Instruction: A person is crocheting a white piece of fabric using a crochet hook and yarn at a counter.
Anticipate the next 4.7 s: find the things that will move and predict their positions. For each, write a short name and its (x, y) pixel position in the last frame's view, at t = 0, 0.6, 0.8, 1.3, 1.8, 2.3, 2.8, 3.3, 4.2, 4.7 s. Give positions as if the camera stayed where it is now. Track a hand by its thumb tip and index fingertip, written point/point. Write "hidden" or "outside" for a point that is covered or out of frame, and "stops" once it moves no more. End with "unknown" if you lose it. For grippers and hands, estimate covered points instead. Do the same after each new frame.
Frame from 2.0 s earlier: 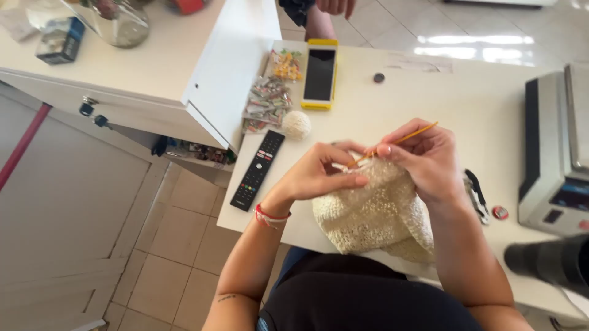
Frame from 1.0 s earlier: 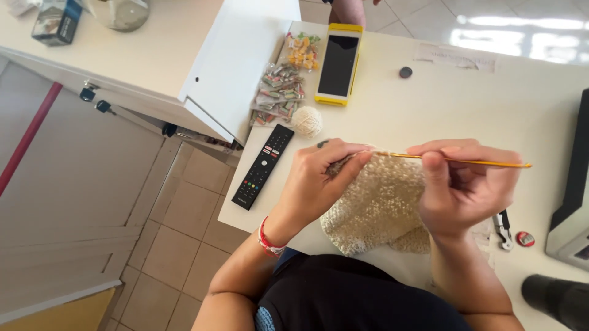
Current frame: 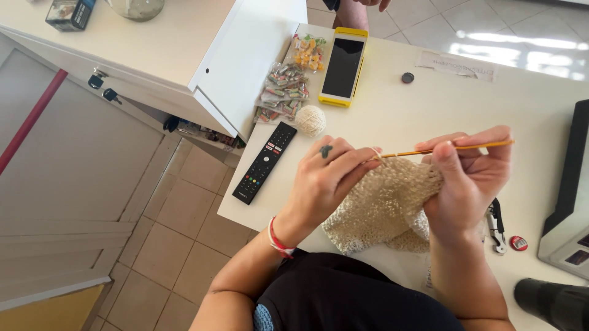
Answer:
orange crochet hook: (440, 150) (427, 165) (446, 148) (452, 140) (441, 143) (443, 169) (439, 152) (425, 149) (449, 140) (440, 134)
cream crocheted fabric: (379, 204) (385, 207) (390, 211) (388, 213) (379, 206) (380, 206) (379, 204) (369, 200) (385, 208) (387, 212)
left hand: (373, 162)/(378, 151) (382, 173)/(386, 167) (385, 183)/(393, 178) (384, 179)/(399, 190) (377, 177)/(375, 179) (373, 166)/(371, 161) (375, 167)/(377, 167) (364, 155)/(370, 138) (388, 175)/(394, 173) (390, 175)/(401, 178)
right hand: (443, 143)/(464, 146) (419, 163)/(451, 167) (449, 147)/(464, 135) (462, 132)/(464, 121) (449, 133)/(461, 135) (433, 163)/(435, 166) (431, 145)/(447, 150) (428, 141)/(446, 149) (457, 135)/(465, 129) (455, 121)/(456, 116)

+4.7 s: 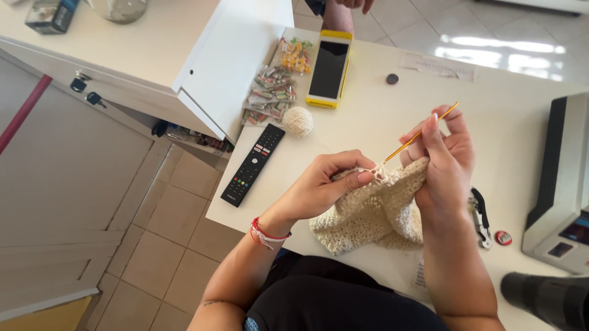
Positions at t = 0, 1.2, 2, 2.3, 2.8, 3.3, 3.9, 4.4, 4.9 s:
orange crochet hook: (421, 132) (432, 137) (404, 164) (434, 144) (439, 140) (425, 153) (384, 169) (423, 151) (383, 180)
cream crocheted fabric: (372, 210) (376, 209) (372, 210) (379, 211) (379, 214) (363, 209) (354, 210) (364, 211) (347, 216)
left hand: (372, 172)/(383, 175) (372, 167)/(372, 179) (371, 166)/(377, 144) (375, 175)/(386, 164) (370, 180)/(379, 191) (359, 170)/(350, 173) (362, 168)/(359, 159) (358, 170)/(364, 161) (350, 151)/(354, 152)
right hand: (434, 119)/(435, 114) (444, 127)/(454, 123) (399, 164)/(413, 166) (449, 142)/(453, 129) (454, 126)/(455, 127) (431, 146)/(445, 150) (387, 172)/(399, 173) (437, 141)/(443, 143) (369, 178)/(390, 189)

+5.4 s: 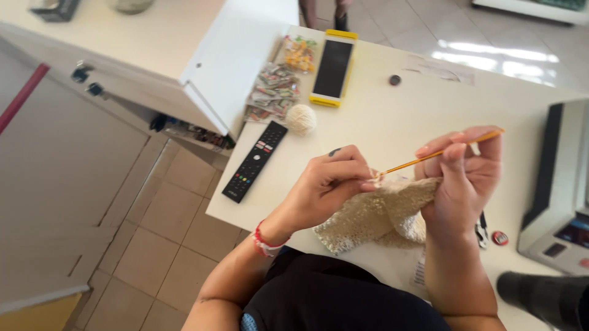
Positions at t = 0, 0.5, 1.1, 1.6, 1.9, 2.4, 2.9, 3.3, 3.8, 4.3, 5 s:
orange crochet hook: (441, 152) (425, 145) (429, 177) (378, 186) (413, 156) (421, 151) (412, 158) (433, 144) (397, 140) (378, 123) (399, 128)
cream crocheted fabric: (377, 213) (379, 209) (366, 204) (352, 208) (364, 202) (366, 199) (364, 203) (369, 211) (365, 204) (362, 198) (359, 199)
left hand: (373, 184)/(375, 183) (378, 180)/(377, 186) (370, 166)/(361, 161) (365, 158)/(361, 154) (368, 167)/(371, 155) (361, 158)/(362, 147) (367, 170)/(369, 155) (363, 182)/(369, 179) (363, 164)/(359, 156) (340, 141)/(342, 143) (358, 167)/(353, 151)
right hand: (457, 147)/(457, 144) (440, 128)/(441, 145) (427, 174)/(450, 176) (370, 181)/(379, 188) (417, 150)/(438, 161) (428, 144)/(443, 152) (410, 158)/(426, 161) (449, 136)/(447, 135) (411, 126)/(417, 132) (403, 187)/(408, 180) (387, 131)/(381, 130)

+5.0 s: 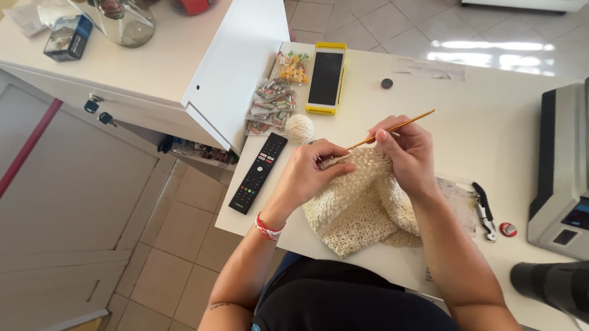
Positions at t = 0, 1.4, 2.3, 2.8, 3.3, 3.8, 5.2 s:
orange crochet hook: (390, 130) (406, 136) (438, 153) (433, 139) (432, 167) (433, 155) (434, 191)
cream crocheted fabric: (359, 200) (363, 202) (381, 205) (375, 205) (368, 201) (370, 202) (363, 200)
left hand: (355, 169)/(348, 155) (351, 163)/(356, 158) (382, 182)/(388, 168) (366, 177)/(373, 177) (353, 165)/(358, 160) stops
right hand: (379, 133)/(374, 133) (399, 134)/(414, 132) (433, 154)/(440, 151) (432, 137)/(437, 134) (415, 164)/(432, 162) (428, 149)/(439, 152) (417, 186)/(442, 185)

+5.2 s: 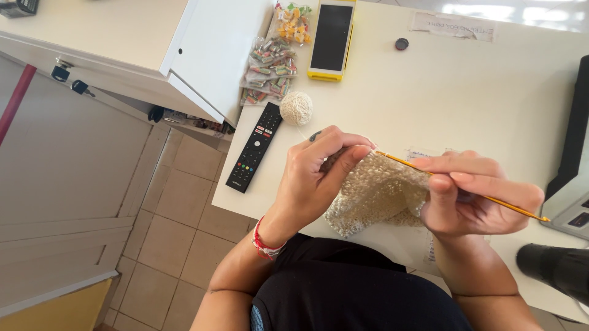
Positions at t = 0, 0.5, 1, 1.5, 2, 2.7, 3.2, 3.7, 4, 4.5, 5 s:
orange crochet hook: (462, 186) (461, 194) (400, 178) (433, 144) (422, 158) (485, 131) (469, 127) (464, 126) (444, 131) (460, 157) (432, 157)
cream crocheted fabric: (375, 191) (376, 192) (364, 191) (374, 190) (372, 189) (407, 199) (401, 203) (394, 200) (393, 194) (384, 197) (383, 198)
left hand: (362, 151)/(369, 148) (365, 153)/(373, 149) (373, 169)/(370, 143) (364, 163)/(372, 150) (355, 135)/(353, 137) (404, 191)/(411, 182) (387, 183)/(399, 188) (383, 176)/(392, 182) (385, 169)/(390, 166) (376, 156)/(373, 150) (378, 161)/(377, 156)
right hand: (442, 179)/(472, 178) (445, 187)/(478, 189) (386, 168)/(400, 178) (421, 141)/(438, 142) (411, 153)/(427, 152) (484, 133)/(497, 119) (475, 120)/(479, 111) (471, 118)/(483, 109) (451, 120)/(461, 120) (453, 151)/(478, 154) (419, 159)/(444, 158)

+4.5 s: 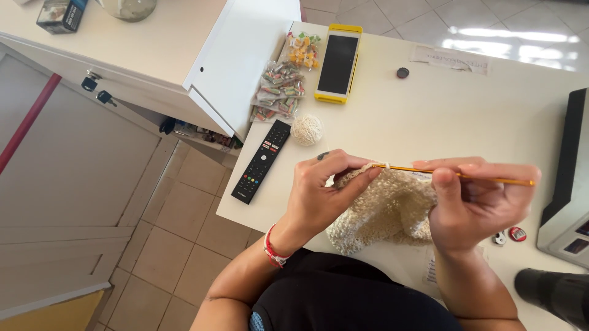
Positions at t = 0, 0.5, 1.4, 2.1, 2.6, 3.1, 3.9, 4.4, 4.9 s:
orange crochet hook: (453, 175) (427, 174) (410, 193) (446, 155) (461, 182) (397, 199) (440, 157) (399, 196) (464, 165)
cream crocheted fabric: (383, 210) (382, 211) (373, 213) (391, 219) (385, 212) (365, 213) (381, 210) (364, 213) (397, 220)
left hand: (376, 171)/(374, 166) (378, 176)/(377, 172) (371, 166)/(374, 158) (381, 199)/(388, 212) (382, 178)/(381, 174) (370, 173)/(368, 163) (368, 174)/(375, 175) (366, 153)/(365, 163) (382, 210)/(393, 208)
right hand: (445, 169)/(469, 173) (415, 176)/(438, 175) (400, 188)/(415, 196) (455, 141)/(454, 137) (457, 174)/(483, 178) (388, 193)/(405, 199) (447, 147)/(457, 156) (392, 190)/(407, 200) (474, 165)/(474, 155)

